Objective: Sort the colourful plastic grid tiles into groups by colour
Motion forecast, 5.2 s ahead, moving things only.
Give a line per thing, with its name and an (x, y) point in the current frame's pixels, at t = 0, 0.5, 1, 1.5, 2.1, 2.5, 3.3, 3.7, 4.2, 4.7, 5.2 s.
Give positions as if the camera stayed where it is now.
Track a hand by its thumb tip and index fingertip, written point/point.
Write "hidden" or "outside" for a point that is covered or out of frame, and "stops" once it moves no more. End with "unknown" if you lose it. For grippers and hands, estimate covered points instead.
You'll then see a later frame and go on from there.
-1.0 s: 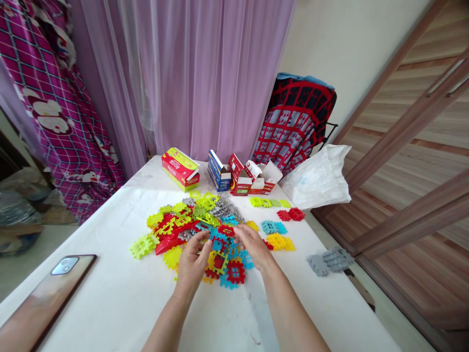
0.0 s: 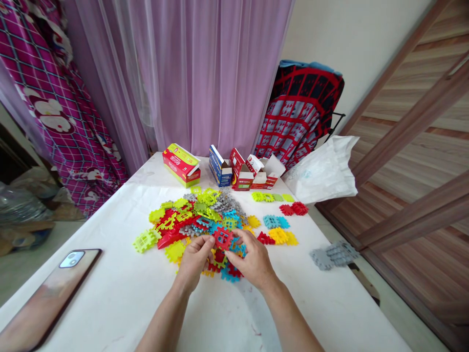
red square grid tile: (223, 239) (222, 237) (226, 240) (299, 210) (295, 210) (300, 204) (300, 205) stops
left hand: (216, 236)/(215, 243) (220, 238)/(218, 239) (221, 239)/(221, 238) (220, 241)/(221, 240) (223, 245)/(223, 245) (222, 244)/(222, 245) (223, 244)/(222, 245) (223, 244)/(221, 245) (223, 243)/(223, 245) (215, 238)/(213, 238) (202, 247)/(205, 243)
right hand: (230, 251)/(230, 233) (232, 247)/(233, 239) (233, 249)/(233, 233) (295, 213)/(300, 213) (289, 212)/(295, 211) (301, 205)/(305, 206) (301, 207)/(307, 208) (294, 205)/(306, 209) (294, 206)/(304, 209) (290, 212)/(289, 208) (255, 249)/(248, 246)

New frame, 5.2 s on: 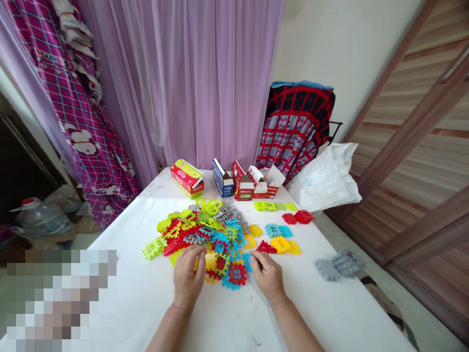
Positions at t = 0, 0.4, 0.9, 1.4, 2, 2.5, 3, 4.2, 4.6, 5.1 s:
left hand: (203, 254)/(207, 251) (182, 265)/(186, 259) (179, 268)/(182, 254) (177, 270)/(183, 258) (188, 265)/(189, 248) (185, 259)/(188, 258) (187, 248)/(188, 254) (245, 274)/(237, 279) (245, 273)/(239, 280) (249, 274)/(243, 282)
right hand: (255, 257)/(248, 255) (258, 256)/(252, 253) (257, 256)/(252, 254) (260, 258)/(256, 256) (259, 257)/(253, 255) (258, 256)/(253, 254) (257, 255)/(252, 253) (251, 263)/(243, 257) (256, 284)/(256, 265) (254, 280)/(256, 266)

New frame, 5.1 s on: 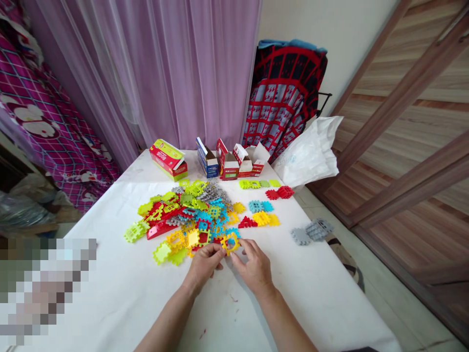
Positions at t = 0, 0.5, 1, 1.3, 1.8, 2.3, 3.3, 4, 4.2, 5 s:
yellow open frame tile: (230, 242) (223, 247) (233, 233) (266, 216) (260, 215) (254, 213) hidden (250, 217) stops
yellow window grid tile: (232, 219) (232, 219) (232, 219) (232, 219) (232, 219) (232, 219) (232, 219) (233, 212) (235, 207) (213, 226)
left hand: (228, 246)/(224, 253) (225, 244)/(226, 250) (223, 240)/(226, 240) (227, 244)/(229, 247) (229, 247)/(230, 248) (229, 247)/(229, 248) (201, 225)/(205, 230) (202, 225)/(206, 230) (206, 228)/(208, 228) (209, 230)/(212, 234)
right hand: (234, 251)/(236, 239) (241, 247)/(229, 236) (245, 244)/(245, 230) (265, 217)/(275, 212) (262, 221)/(270, 213) (257, 225)/(255, 216) (248, 224)/(246, 219) (231, 219)/(237, 208) (235, 214)/(239, 204) (228, 230)/(223, 218)

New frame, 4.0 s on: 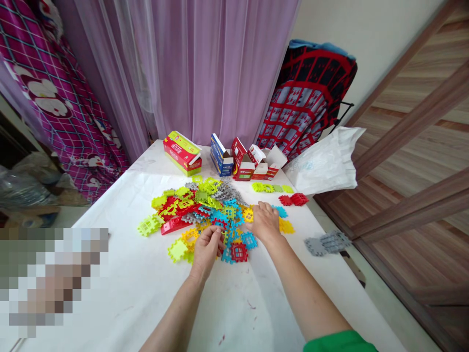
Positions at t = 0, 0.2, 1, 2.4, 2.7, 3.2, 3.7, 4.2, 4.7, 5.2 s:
yellow window grid tile: (248, 215) (253, 210) (234, 229) (278, 221) stops
yellow open frame tile: (190, 237) (190, 237) (190, 237) (190, 237) (190, 237) (190, 237) (190, 237) (190, 237) (191, 233) (219, 248)
left hand: (223, 227)/(223, 231) (225, 229)/(225, 229) (231, 233)/(230, 237) (247, 246)/(245, 244) (245, 244)/(244, 242) (244, 244)/(243, 242) (216, 225)/(219, 227) (189, 244)/(188, 232) (187, 238)/(187, 238) (223, 239)/(217, 241)
right hand: (247, 222)/(252, 211) (253, 218)/(256, 207) (249, 234)/(243, 221) (288, 228)/(279, 214) (286, 229)/(276, 216) (289, 228)/(277, 212) unknown

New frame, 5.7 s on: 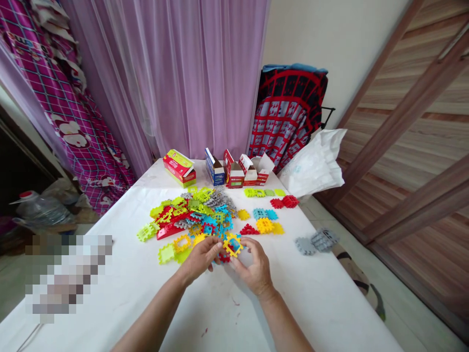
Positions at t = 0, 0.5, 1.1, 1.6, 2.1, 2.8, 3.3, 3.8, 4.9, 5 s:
yellow open frame tile: (233, 244) (231, 245) (270, 224) (266, 223) stops
yellow open frame tile: (182, 242) (182, 242) (182, 242) (182, 242) (182, 242) (183, 233) (220, 237) (229, 250) stops
left hand: (226, 243)/(224, 246) (227, 244)/(222, 249) (204, 252)/(207, 245) (201, 250)/(203, 242) (169, 242)/(170, 237) (177, 232)/(180, 236) (221, 244)/(214, 246) (226, 250)/(223, 249) stops
right hand: (235, 256)/(239, 243) (232, 257)/(239, 239) (270, 227)/(277, 225) (267, 229)/(274, 225) (270, 230)/(277, 223) (265, 234)/(265, 226) (239, 248)/(235, 243) (244, 248)/(240, 238) (235, 261)/(236, 247) (235, 262)/(236, 245)

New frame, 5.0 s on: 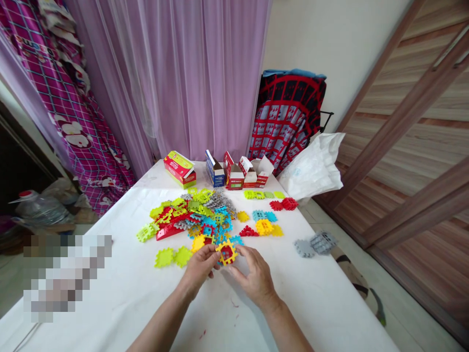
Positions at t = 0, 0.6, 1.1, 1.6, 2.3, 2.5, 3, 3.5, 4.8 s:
yellow open frame tile: (226, 253) (233, 261) (270, 225) (266, 226) stops
solid yellow square tile: (198, 243) (198, 243) (198, 243) (198, 243) (198, 243) (198, 243) (199, 242) (196, 242) (259, 252)
left hand: (225, 253)/(222, 253) (230, 257)/(229, 256) (195, 258)/(198, 248) (192, 256)/(193, 245) (193, 252)/(195, 246) (195, 253)/(196, 247) (197, 252)/(197, 248) (191, 251)/(190, 249) (229, 266)/(231, 263)
right hand: (234, 264)/(235, 246) (242, 270)/(234, 251) (278, 231)/(272, 217) (274, 231)/(266, 217) (250, 243)/(244, 241) (242, 253)/(234, 252) (242, 252)/(234, 251) (240, 252)/(235, 248) (265, 260)/(262, 243)

